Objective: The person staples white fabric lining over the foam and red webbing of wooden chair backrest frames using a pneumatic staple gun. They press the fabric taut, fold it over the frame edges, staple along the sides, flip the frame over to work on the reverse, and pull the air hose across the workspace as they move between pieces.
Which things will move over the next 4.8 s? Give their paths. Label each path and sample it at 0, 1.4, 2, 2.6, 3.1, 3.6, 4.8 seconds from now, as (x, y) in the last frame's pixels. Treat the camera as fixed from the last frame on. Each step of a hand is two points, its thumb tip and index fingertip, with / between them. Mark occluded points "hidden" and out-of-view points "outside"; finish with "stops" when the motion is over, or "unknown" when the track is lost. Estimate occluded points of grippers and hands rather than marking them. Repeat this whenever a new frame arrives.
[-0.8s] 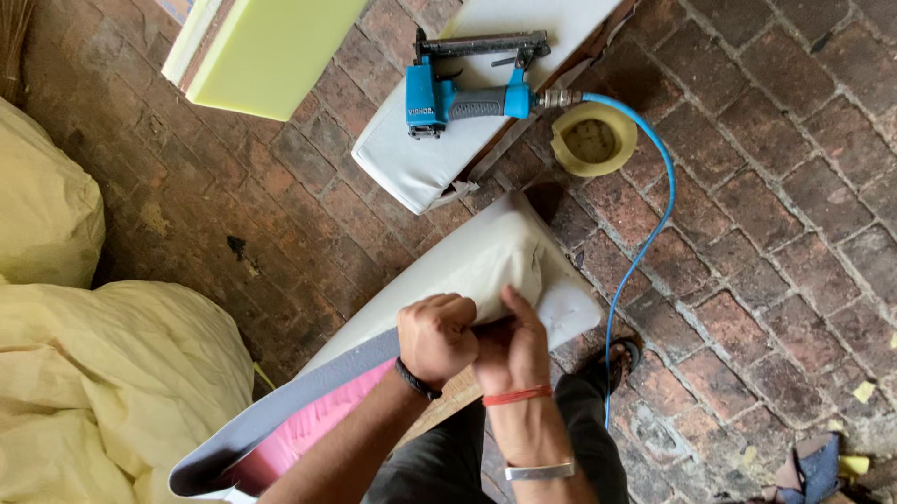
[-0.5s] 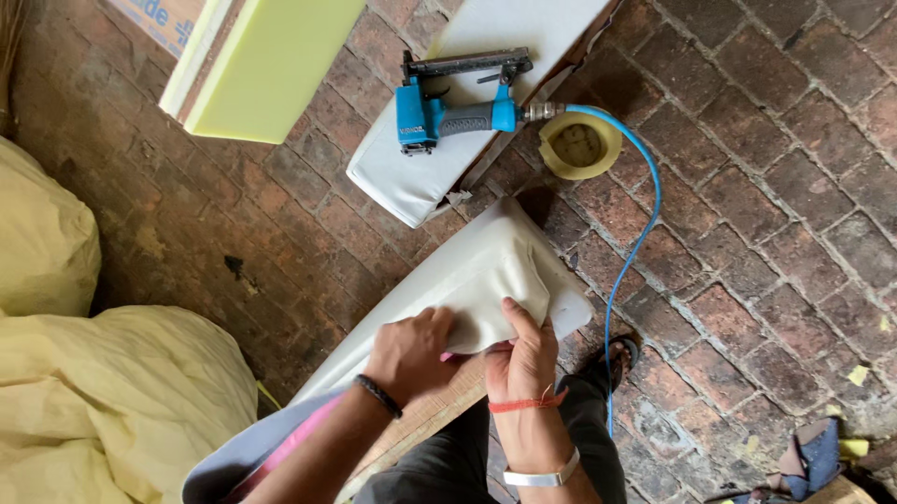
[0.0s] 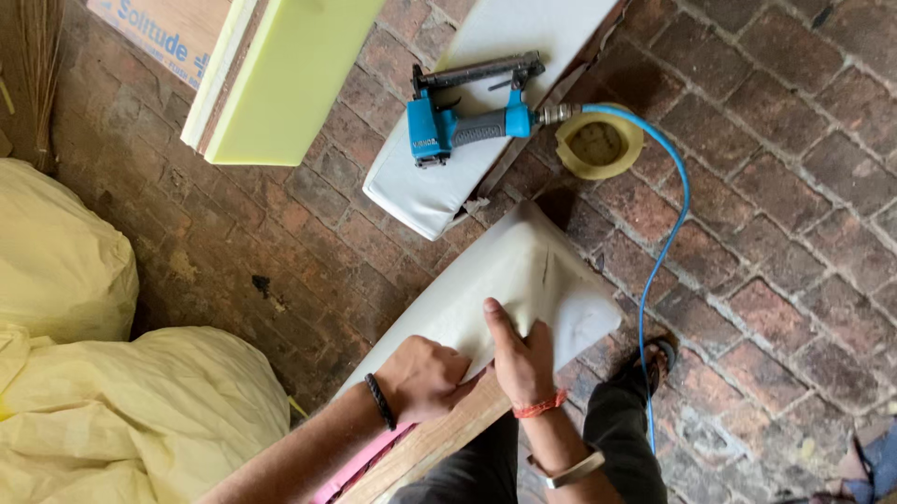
white fabric cover: (462, 311) (390, 318) (432, 358) (462, 359) (478, 358) (482, 354) (498, 354)
left hand: (474, 379)/(448, 383) (349, 372)/(356, 377) (426, 461)/(428, 459) (445, 338)/(459, 310) (552, 317)/(555, 300) (558, 304)/(563, 291) (544, 291)/(549, 242)
right hand: (483, 302)/(479, 317) (397, 324)/(404, 350) (484, 420)/(497, 440) (570, 326)/(579, 320) (579, 340)/(611, 341) (576, 324)/(580, 348) (594, 334)/(598, 361)

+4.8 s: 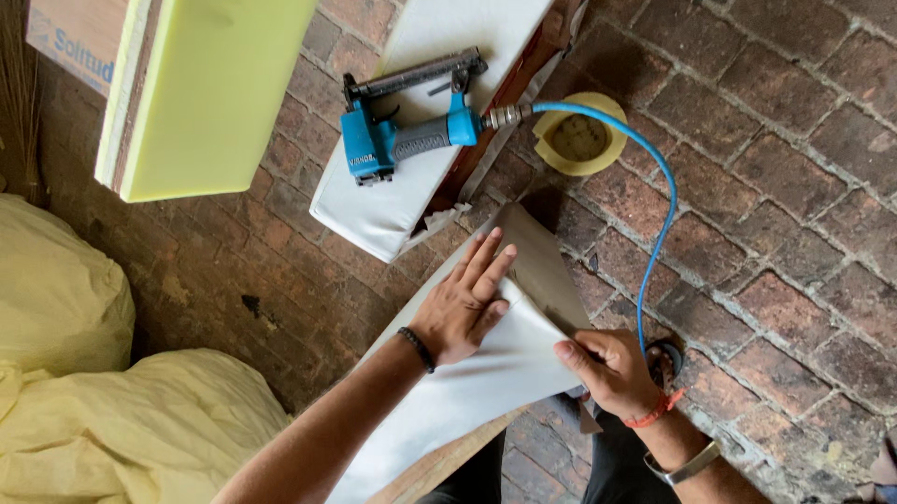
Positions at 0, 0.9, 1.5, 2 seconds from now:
white fabric cover: (462, 375) (416, 376) (393, 377) (401, 392)
blue pneumatic staple gun: (406, 126) (406, 126) (413, 136) (667, 372)
blue air hose: (673, 207) (673, 207) (662, 206) outside
left hand: (509, 302)/(512, 247) (601, 335)/(571, 270) (604, 331)/(571, 261) (608, 344)/(572, 264)
right hand: (566, 348)/(576, 375) (608, 267)/(618, 270) (459, 166)/(463, 110) (681, 414)/(719, 430)

